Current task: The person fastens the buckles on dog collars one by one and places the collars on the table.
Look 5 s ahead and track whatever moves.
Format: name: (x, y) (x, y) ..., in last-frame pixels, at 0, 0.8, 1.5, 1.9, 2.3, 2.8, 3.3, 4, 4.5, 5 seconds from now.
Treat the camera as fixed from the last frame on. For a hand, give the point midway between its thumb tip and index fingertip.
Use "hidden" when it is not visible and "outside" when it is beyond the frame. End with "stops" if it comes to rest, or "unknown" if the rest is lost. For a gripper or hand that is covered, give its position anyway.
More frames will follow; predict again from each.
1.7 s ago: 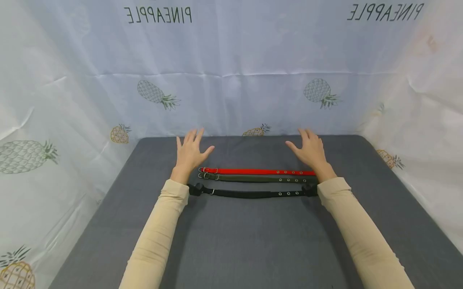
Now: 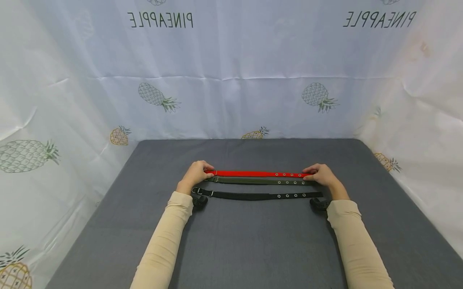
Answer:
red dog collar: (257, 174) (256, 173) (256, 167) (256, 164) (254, 164) (255, 162) (255, 156) (255, 180) (256, 192) (257, 204)
left hand: (212, 174) (210, 175) (209, 169) (206, 165) (204, 163) (201, 160) (201, 157) (217, 160) (236, 166) (238, 177)
right hand: (305, 176) (305, 175) (306, 170) (305, 165) (306, 164) (309, 159) (308, 153) (288, 155) (265, 167) (256, 181)

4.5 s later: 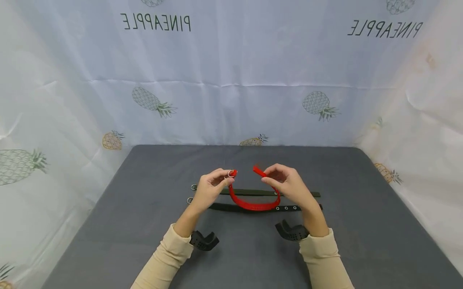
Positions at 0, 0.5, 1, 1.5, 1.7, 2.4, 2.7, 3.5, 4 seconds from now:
red dog collar: (255, 207) (256, 222) (254, 216) (251, 212) (252, 215) (253, 228) (252, 231) (248, 218) (248, 213)
left hand: (234, 179) (236, 192) (241, 198) (243, 202) (244, 202) (246, 208) (247, 210) (245, 198) (244, 191)
right hand: (264, 180) (255, 196) (260, 197) (258, 203) (258, 204) (253, 209) (251, 211) (248, 197) (244, 192)

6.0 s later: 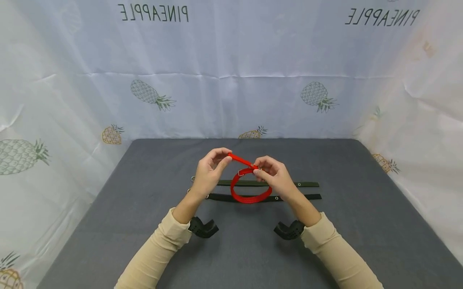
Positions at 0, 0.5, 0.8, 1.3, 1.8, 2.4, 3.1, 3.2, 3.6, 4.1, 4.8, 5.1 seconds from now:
red dog collar: (248, 200) (249, 198) (247, 198) (247, 199) (247, 200) (246, 200) (244, 197) (244, 196) (247, 188) (247, 181) stops
left hand: (231, 157) (243, 160) (249, 164) (248, 167) (247, 168) (246, 168) (247, 166) (247, 165) (247, 163) (247, 166) stops
right hand: (254, 170) (258, 163) stops

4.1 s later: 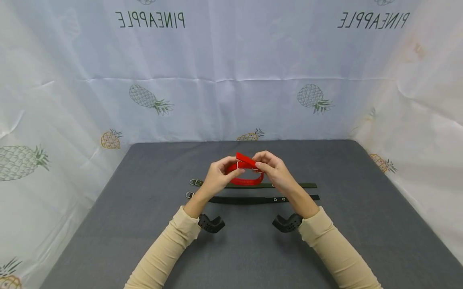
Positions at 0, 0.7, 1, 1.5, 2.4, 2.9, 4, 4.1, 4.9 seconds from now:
right hand: (255, 162) (250, 161) (253, 163) (250, 166) (250, 167) (248, 167) (249, 169) (248, 170) (250, 172)

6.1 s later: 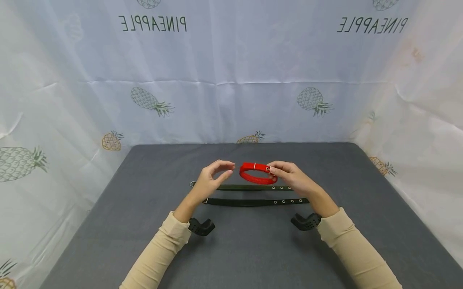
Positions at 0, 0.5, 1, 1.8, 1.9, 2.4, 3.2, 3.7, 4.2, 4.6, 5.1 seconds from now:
red dog collar: (258, 180) (270, 169) (276, 163) (280, 157) (280, 156) stops
left hand: (233, 171) (230, 180) (226, 187) (221, 189) (221, 188) (220, 187) (220, 188) (215, 184) (206, 182) (200, 183) (200, 186)
right hand: (268, 172) (278, 166) (282, 163) (286, 167) (286, 167) (286, 169) (284, 177) (285, 175) (299, 176) (303, 186) (304, 189)

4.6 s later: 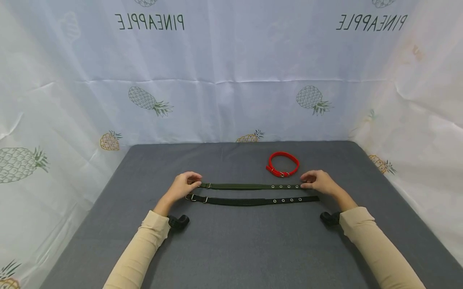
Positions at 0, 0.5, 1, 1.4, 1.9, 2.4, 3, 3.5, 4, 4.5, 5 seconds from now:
olive green dog collar: (250, 187) (250, 187) (249, 185) (248, 181) (247, 172) (248, 178) (249, 190) (248, 202) (249, 204) (249, 201) (250, 199)
left hand: (199, 182) (199, 186) (197, 185) (194, 180) (192, 174) (195, 170) (204, 170) (212, 167) (228, 168) (237, 175) (241, 181)
right hand: (302, 184) (303, 188) (302, 186) (301, 183) (303, 176) (302, 167) (290, 163) (272, 168) (257, 171) (248, 174) (251, 176)

